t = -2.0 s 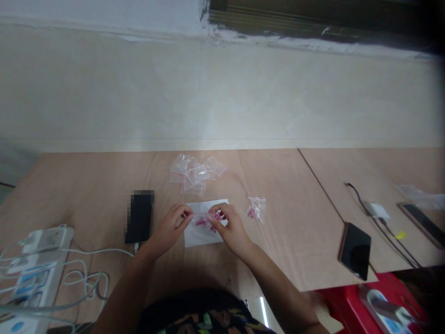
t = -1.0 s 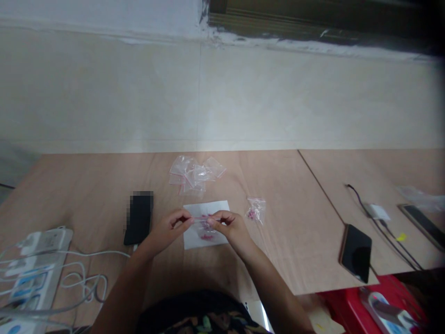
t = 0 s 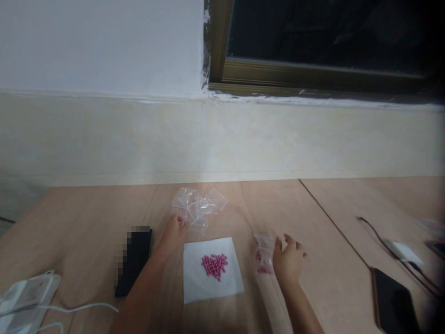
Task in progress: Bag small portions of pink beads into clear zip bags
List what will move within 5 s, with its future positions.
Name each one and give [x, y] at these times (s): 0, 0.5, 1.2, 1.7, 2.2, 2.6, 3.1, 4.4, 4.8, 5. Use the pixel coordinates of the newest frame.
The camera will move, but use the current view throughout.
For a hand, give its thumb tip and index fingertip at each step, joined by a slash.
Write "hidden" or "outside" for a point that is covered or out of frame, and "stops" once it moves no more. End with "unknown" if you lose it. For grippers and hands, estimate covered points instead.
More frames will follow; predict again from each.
small clear zip bag: hidden [184, 214] [202, 291] [208, 284] [203, 284] [201, 277] [199, 270] stops
left hand: [187, 222]/[185, 221] [188, 211]/[186, 213] [205, 282]/[197, 292] [211, 280]/[205, 293] [197, 285]/[190, 300] [204, 295]/[207, 261] [200, 288]/[198, 259] [202, 283]/[201, 260] stops
right hand: [272, 235]/[274, 229] [241, 241]/[240, 236] [202, 289]/[202, 301] [207, 282]/[205, 294] [216, 281]/[217, 288] [213, 272]/[211, 284] [231, 256]/[230, 260] [230, 256]/[226, 253] [228, 256]/[226, 257] [214, 264]/[213, 265]

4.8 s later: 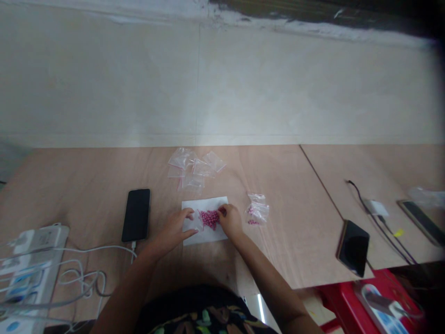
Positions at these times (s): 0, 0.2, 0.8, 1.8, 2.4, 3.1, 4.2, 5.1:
small clear zip bag: [194, 221] [195, 221] [193, 220] [190, 219] [180, 226] [197, 220] stops
left hand: [196, 232]/[195, 215] [197, 230]/[196, 214] [194, 231]/[194, 214] [191, 228]/[189, 213] [180, 229]/[180, 213] [168, 262]/[167, 262] [160, 286]/[160, 297] [198, 240]/[196, 211]
right hand: [221, 212]/[218, 212] [208, 217]/[207, 218] [218, 213]/[214, 213] [217, 224]/[214, 223] [181, 253]/[182, 238] [207, 219]/[209, 224] [210, 222]/[213, 229] [209, 223]/[211, 229]

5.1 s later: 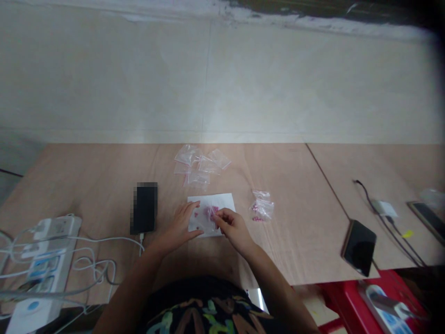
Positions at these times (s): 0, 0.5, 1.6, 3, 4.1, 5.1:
left hand: [203, 233]/[202, 205] [205, 228]/[204, 208] [198, 224]/[198, 210] [197, 220]/[199, 210] [194, 219]/[196, 209] [194, 214]/[196, 205]
right hand: [214, 216]/[216, 222] [224, 210]/[224, 217] [228, 210]/[227, 211] [225, 212]/[219, 209] [219, 202]/[217, 202] [215, 209]/[213, 213]

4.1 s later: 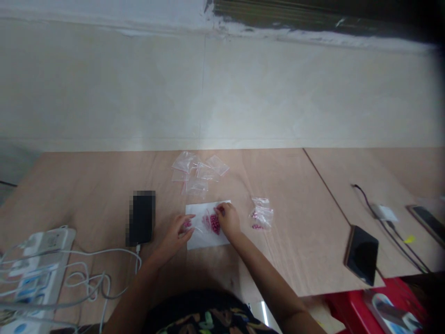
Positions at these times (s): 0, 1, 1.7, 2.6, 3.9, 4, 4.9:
small clear zip bag: [197, 223] [202, 223] [205, 228] [205, 229] [267, 217] stops
small clear zip bag: [218, 166] [218, 166] [218, 166] [218, 166] [214, 167] [214, 166] [200, 236]
left hand: [193, 229]/[195, 219] [193, 224]/[194, 215] [203, 225]/[203, 232] [196, 221]/[195, 230] [189, 229]/[193, 229] [190, 230]/[194, 230] [195, 236]/[194, 244]
right hand: [218, 210]/[216, 210] [214, 219]/[212, 224] [210, 222]/[210, 223] [214, 219]/[216, 225] [222, 174]/[219, 172] [222, 173]/[220, 173] [204, 238]/[212, 243]

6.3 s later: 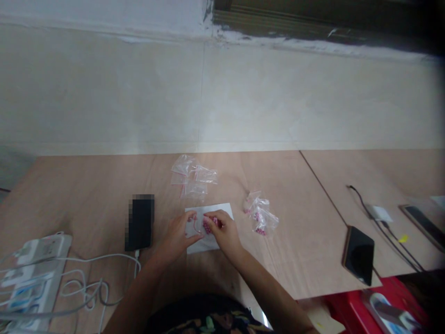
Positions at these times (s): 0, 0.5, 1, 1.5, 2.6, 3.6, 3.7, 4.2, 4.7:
right hand: [206, 218]/[204, 217] [218, 217]/[215, 218] [206, 221]/[203, 220] [219, 219]/[215, 217] [217, 216]/[214, 219] [216, 216]/[213, 217] [215, 214]/[212, 215] [218, 221]/[213, 220] [209, 219]/[208, 220]

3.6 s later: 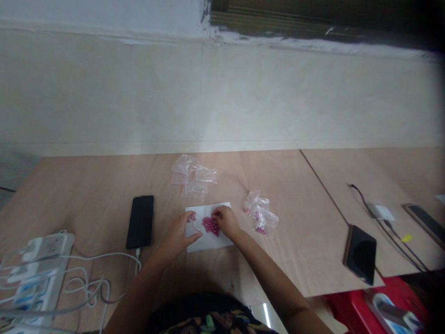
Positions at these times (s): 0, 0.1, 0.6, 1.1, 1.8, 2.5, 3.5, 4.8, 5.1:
small clear zip bag: [195, 224] [195, 224] [195, 224] [197, 224] [195, 223] [195, 224] [196, 224] [207, 226] [208, 225]
left hand: [199, 234]/[195, 216] [199, 234]/[195, 215] [199, 233]/[195, 215] [202, 235]/[199, 217] [200, 234]/[197, 216] [201, 235]/[197, 217] [202, 236]/[198, 217] [203, 228]/[203, 228] [200, 223]/[201, 227]
right hand: [216, 215]/[213, 217] [215, 214]/[212, 215] [219, 221]/[213, 219] [209, 218]/[208, 219] [225, 233]/[219, 233] [226, 226]/[225, 227] [221, 218]/[218, 220] [208, 224]/[209, 227] [210, 223]/[211, 224]

